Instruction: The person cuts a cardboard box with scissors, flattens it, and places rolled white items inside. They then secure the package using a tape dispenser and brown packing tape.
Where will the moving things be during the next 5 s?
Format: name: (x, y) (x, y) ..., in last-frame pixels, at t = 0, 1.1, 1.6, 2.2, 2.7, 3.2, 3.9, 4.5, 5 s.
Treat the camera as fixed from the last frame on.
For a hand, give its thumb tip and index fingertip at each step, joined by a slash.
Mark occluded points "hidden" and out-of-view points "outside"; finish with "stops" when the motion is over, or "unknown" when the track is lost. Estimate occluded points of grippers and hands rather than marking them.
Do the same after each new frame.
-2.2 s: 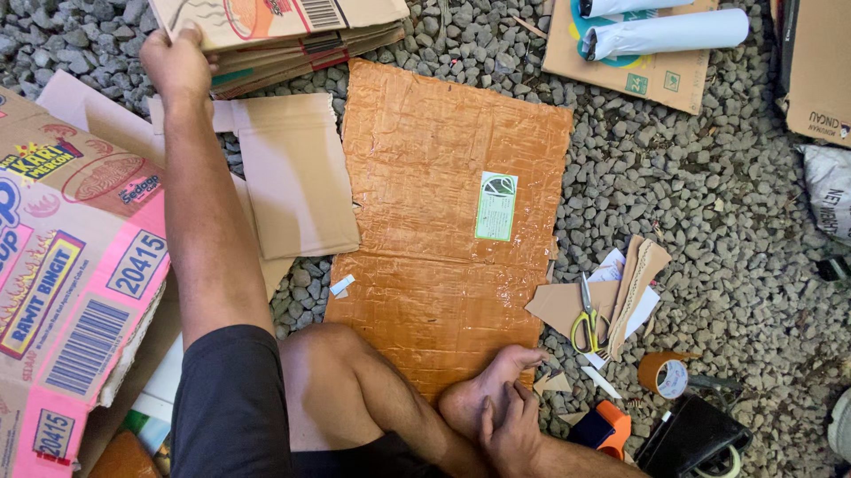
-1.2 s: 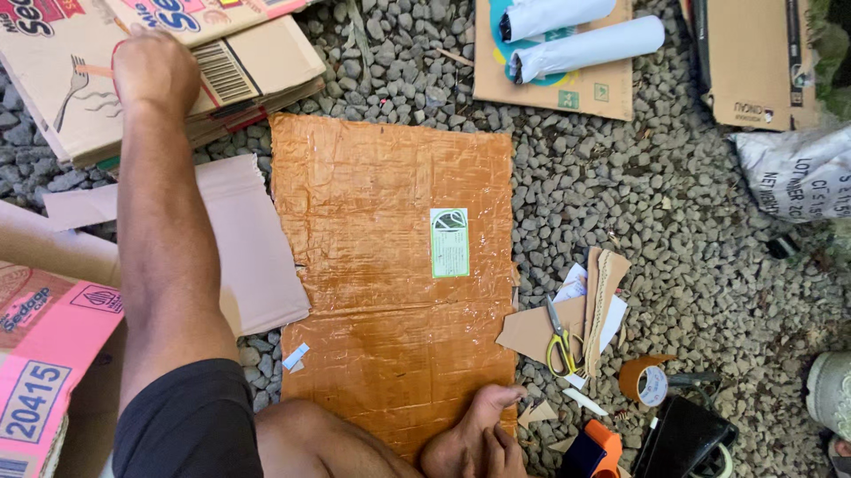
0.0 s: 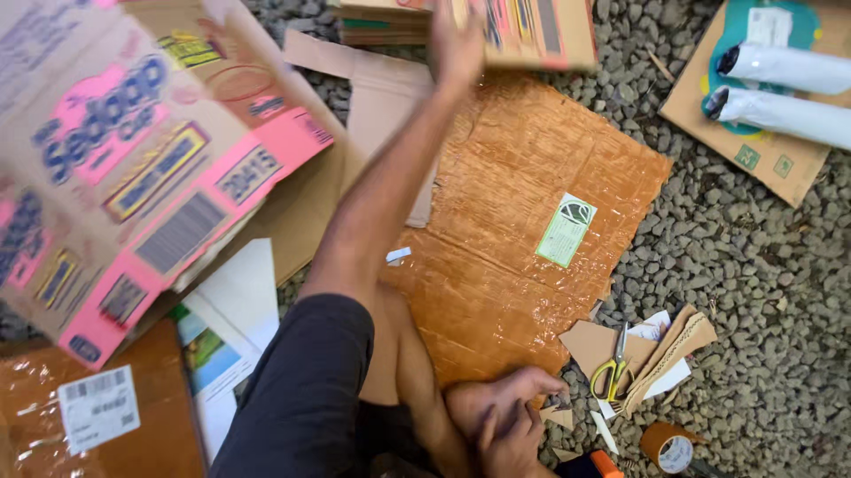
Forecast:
pink and brown Mie Sedaap cardboard box: hidden (576, 391) (560, 396) (543, 375) (471, 336) (447, 358) outside outside outside
right hand: (493, 407)/(523, 399) outside outside outside outside outside outside outside outside

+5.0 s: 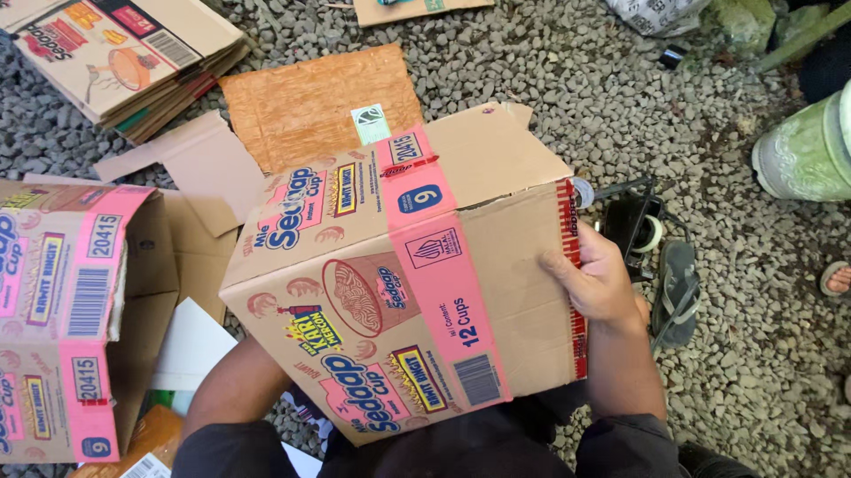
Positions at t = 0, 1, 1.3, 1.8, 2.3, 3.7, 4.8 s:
pink and brown Mie Sedaap cardboard box: (406, 272) (438, 260) (461, 241) (458, 223) (449, 204) (429, 186) (308, 161)
left hand: (365, 273)/(399, 263) (407, 272)/(437, 267) (416, 259)/(445, 255) (395, 195)/(422, 189) (394, 220)/(425, 222) (371, 226)/(394, 220) (299, 271)/(307, 234)
right hand: (548, 255)/(540, 224) (590, 249)/(585, 218) (614, 238)/(612, 210) (609, 198)/(607, 173) (587, 175)/(587, 151) (599, 173)/(604, 157) (488, 92)/(547, 48)

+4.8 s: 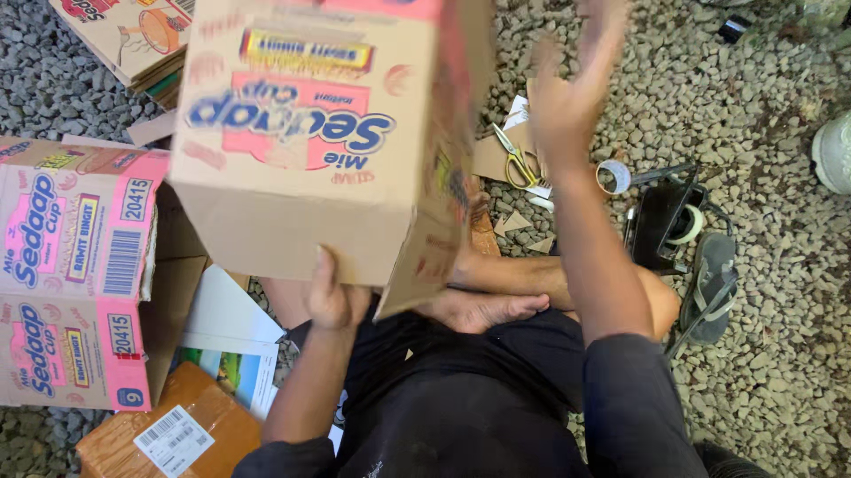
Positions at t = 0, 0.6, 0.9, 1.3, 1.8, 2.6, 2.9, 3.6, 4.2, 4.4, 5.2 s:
pink and brown Mie Sedaap cardboard box: (332, 133) (291, 164) (326, 168) (335, 184) (310, 191) (311, 181) (315, 181) (321, 169) (323, 145) (307, 184) (289, 199)
yellow-handled scissors: (516, 158) (516, 158) (516, 158) (516, 158) (514, 157) (544, 212) (572, 217) (577, 249) (442, 207) (453, 257) (416, 306)
left hand: (320, 247)/(329, 208) (274, 262)/(285, 236) (304, 271)/(317, 243) (327, 292)/(332, 260) (372, 326)/(366, 297) (401, 302)/(413, 298) (401, 310)/(408, 288) (407, 311)/(416, 296) (392, 293)/(395, 275) (378, 312)/(381, 290) (358, 327)/(371, 308)
right hand: (528, 62)/(599, 12) (396, 258)/(381, 253) (386, 253)/(366, 242) (527, 216)/(528, 199) (521, 168)/(528, 164) (535, 229)/(556, 211) (553, 225)/(561, 204) (559, 253)/(567, 247) (431, 225)/(441, 205) (449, 268)/(444, 264) (415, 333)/(407, 329)

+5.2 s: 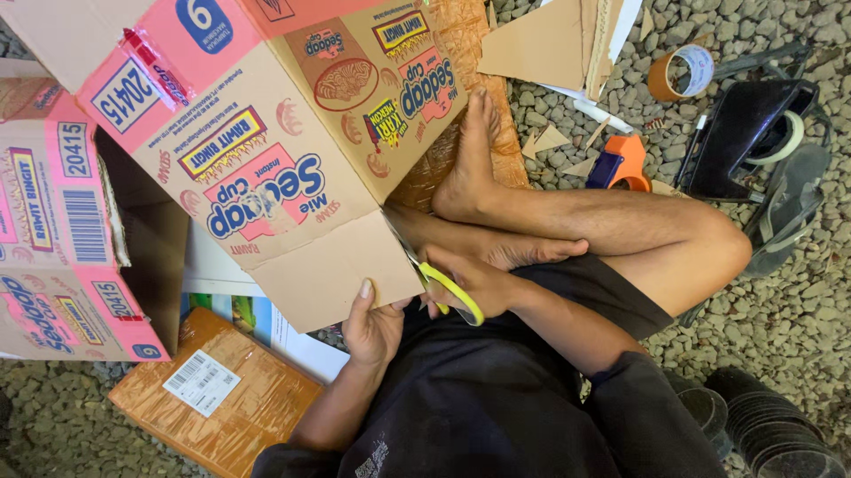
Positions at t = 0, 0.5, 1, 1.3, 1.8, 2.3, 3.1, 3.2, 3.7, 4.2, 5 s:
pink and brown Mie Sedaap cardboard box: (259, 133) (262, 130) (264, 133) (267, 134) (278, 139) (278, 140) (288, 137) (295, 136) (287, 132) (281, 125) (296, 112)
yellow-handled scissors: (428, 272) (416, 264) (410, 256) (411, 253) (417, 243) (414, 241) (426, 238) (427, 232) (421, 228) (423, 220) (417, 238)
left hand: (364, 284)/(378, 259) (356, 282)/(371, 256) (366, 288)/(382, 263) (370, 290)/(385, 264) (377, 292)/(387, 267) (379, 294)/(391, 269) (391, 295)/(402, 270) (394, 296)/(405, 271) (390, 295)/(402, 268) (413, 338)/(447, 318) outside
right hand: (429, 296)/(420, 286) (408, 281)/(406, 272) (402, 275)/(414, 269) (405, 276)/(421, 268) (408, 263)/(422, 258) (406, 267)/(417, 250) (419, 260)/(435, 250) (422, 256)/(438, 247) (411, 243)/(429, 244) (413, 237)/(429, 237) (399, 255)/(423, 254)

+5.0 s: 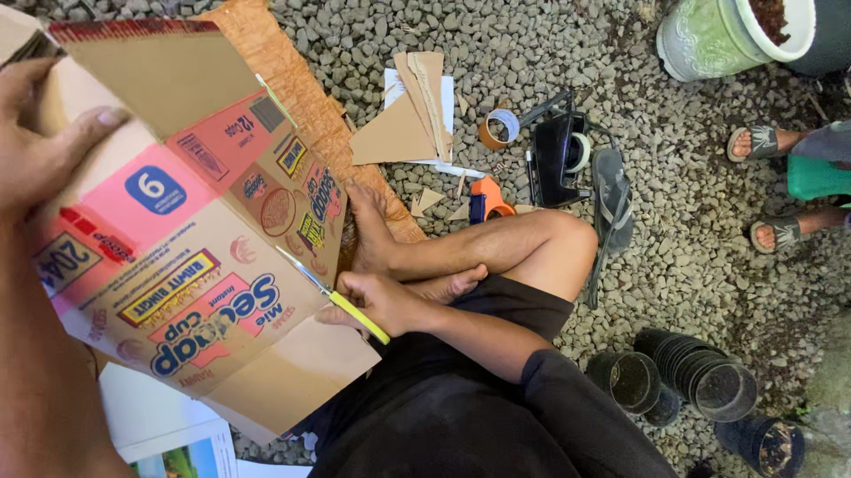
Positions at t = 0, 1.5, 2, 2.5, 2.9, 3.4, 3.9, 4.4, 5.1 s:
pink and brown Mie Sedaap cardboard box: (199, 232) hidden hidden hidden (204, 229) (186, 224) (189, 216) stops
yellow-handled scissors: (334, 296) hidden hidden (326, 332) (345, 294) (343, 295) (340, 288) (333, 277) (325, 282)
right hand: (325, 319)/(347, 312) (324, 239)/(327, 219) unknown

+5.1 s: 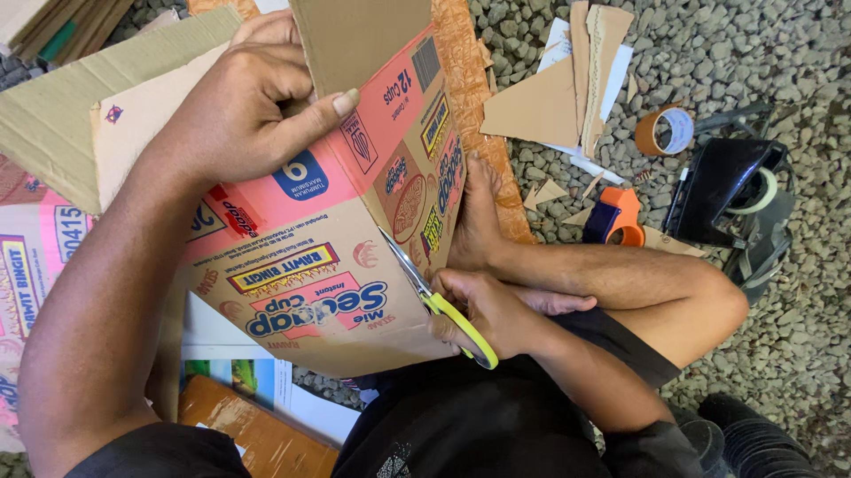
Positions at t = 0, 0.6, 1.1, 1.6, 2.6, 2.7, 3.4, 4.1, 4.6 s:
yellow-handled scissors: (435, 299) (430, 294) (425, 294) (423, 286) (423, 270) (425, 269) (425, 250) (412, 221) (403, 212)
left hand: (347, 110)/(302, 128) (351, 113)/(316, 132) (345, 115)/(316, 132) (345, 111)/(327, 124) (340, 81)/(324, 118) (345, 80)/(321, 120) (351, 64)/(321, 117) (334, 38)/(332, 88) (329, 37)/(326, 89)
right hand: (422, 327)/(436, 319) (421, 328)/(436, 314) (412, 316)/(432, 313) (410, 308)/(425, 309) (402, 293)/(423, 294) (408, 296)/(424, 291) (409, 275)/(426, 274) (397, 248)/(424, 252) (387, 230)/(415, 239)

